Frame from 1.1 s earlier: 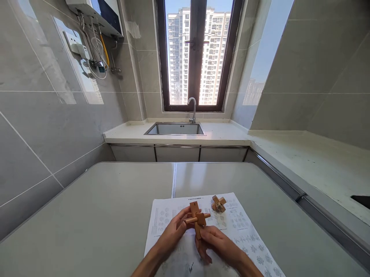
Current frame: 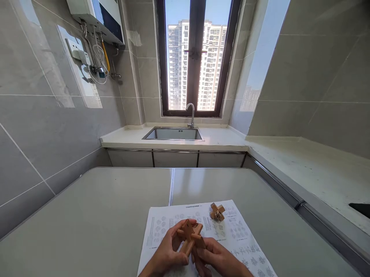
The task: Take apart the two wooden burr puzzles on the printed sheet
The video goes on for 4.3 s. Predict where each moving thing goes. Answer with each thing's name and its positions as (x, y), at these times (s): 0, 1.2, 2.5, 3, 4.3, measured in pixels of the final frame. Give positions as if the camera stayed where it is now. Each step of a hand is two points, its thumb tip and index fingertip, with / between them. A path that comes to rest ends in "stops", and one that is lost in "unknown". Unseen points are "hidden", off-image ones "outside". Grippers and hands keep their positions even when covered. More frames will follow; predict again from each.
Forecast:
flat reddish wooden notched piece: (190, 234) (190, 238) (192, 235) (192, 236) (164, 215)
flat reddish wooden slotted piece: (191, 239) (190, 241) (192, 233) (201, 217) (190, 230)
flat reddish wooden notched piece: (194, 237) (192, 238) (196, 233) (203, 218) (193, 231)
left hand: (188, 267)/(196, 223) (193, 269)/(189, 216) (197, 259)/(200, 232) (196, 243)/(198, 238) (170, 212)/(170, 208)
right hand: (196, 246)/(194, 263) (192, 238)/(187, 246) (201, 224)/(203, 239) (212, 213)/(212, 230) (201, 223)/(203, 238)

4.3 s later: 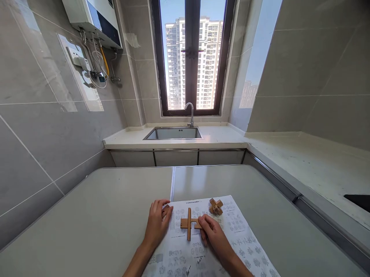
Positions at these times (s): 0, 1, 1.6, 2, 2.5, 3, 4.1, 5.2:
flat reddish wooden notched piece: (164, 210) (159, 216) stops
flat reddish wooden slotted piece: (189, 224) (184, 224) (183, 224) (183, 223) (177, 216) (177, 228) hidden hidden
flat reddish wooden notched piece: (193, 224) (195, 223) (194, 223) (194, 222) (198, 218) (194, 230) (188, 233) hidden
left hand: (171, 208)/(171, 204) (185, 243)/(185, 209) (184, 244)/(186, 209) (185, 242)/(183, 209) (181, 230)/(177, 201) (175, 241)/(186, 215) (188, 239)/(197, 226) (182, 226)/(189, 219)
right hand: (199, 217)/(202, 230) (201, 214)/(205, 229) (202, 214)/(204, 228) (201, 214)/(204, 227) (206, 211)/(208, 225) (198, 218)/(203, 231) (197, 226)/(193, 222) (196, 233)/(191, 221)

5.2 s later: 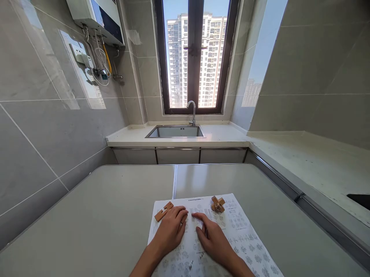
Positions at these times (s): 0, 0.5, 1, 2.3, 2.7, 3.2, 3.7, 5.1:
small tan notched wooden block: (218, 205) (218, 205) (218, 205) (207, 204) (191, 221) (191, 226) stops
small tan notched wooden block: (218, 205) (218, 205) (218, 205) (207, 204) (191, 221) (191, 225) (192, 226) (193, 223)
small tan wooden block with thin waist: (218, 205) (218, 205) (218, 205) (207, 204) (191, 221) (191, 223) (192, 224) (194, 222)
left hand: (185, 221)/(191, 215) (175, 212)/(180, 204) (192, 235)/(198, 231) (194, 228)/(196, 221) (194, 231)/(196, 213) (195, 246)/(196, 216) (197, 247)/(196, 216) (200, 238)/(194, 213)
right hand: (198, 228)/(193, 217) (198, 228)/(193, 222) (199, 226)/(195, 231) (206, 207)/(203, 219) (192, 230)/(192, 240) (193, 235)/(194, 243) (193, 236)/(196, 244) (197, 226)/(195, 226)

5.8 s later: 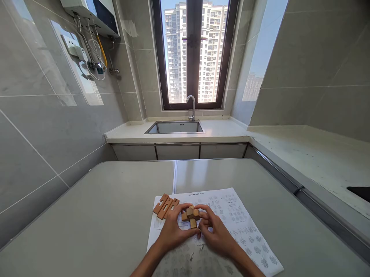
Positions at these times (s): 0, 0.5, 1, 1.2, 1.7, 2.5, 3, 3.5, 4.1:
small tan notched wooden block: (193, 221) (194, 225) (186, 215) stops
small tan notched wooden block: (191, 215) (194, 214) (196, 209) (193, 213) (194, 213) (192, 206) (178, 200) (179, 210) (181, 216)
small tan wooden block with thin waist: (191, 213) (193, 213) (199, 205) (197, 208) (196, 210) (195, 207) (197, 206) (198, 212) (191, 215)
left hand: (197, 230)/(193, 207) (196, 234)/(196, 213) (193, 221)/(191, 207) (193, 216)/(195, 219) (194, 215)/(198, 220) (191, 213)/(190, 219) (180, 205)/(176, 210) (180, 214)/(181, 207) (188, 230)/(192, 205)
right hand: (197, 222)/(193, 211) (197, 218)/(195, 216) (202, 209)/(199, 209) (200, 211)/(198, 210) (202, 211)/(196, 214) (200, 212)/(200, 221) (200, 209)/(205, 222) (198, 217)/(206, 226) (198, 223)/(191, 218)

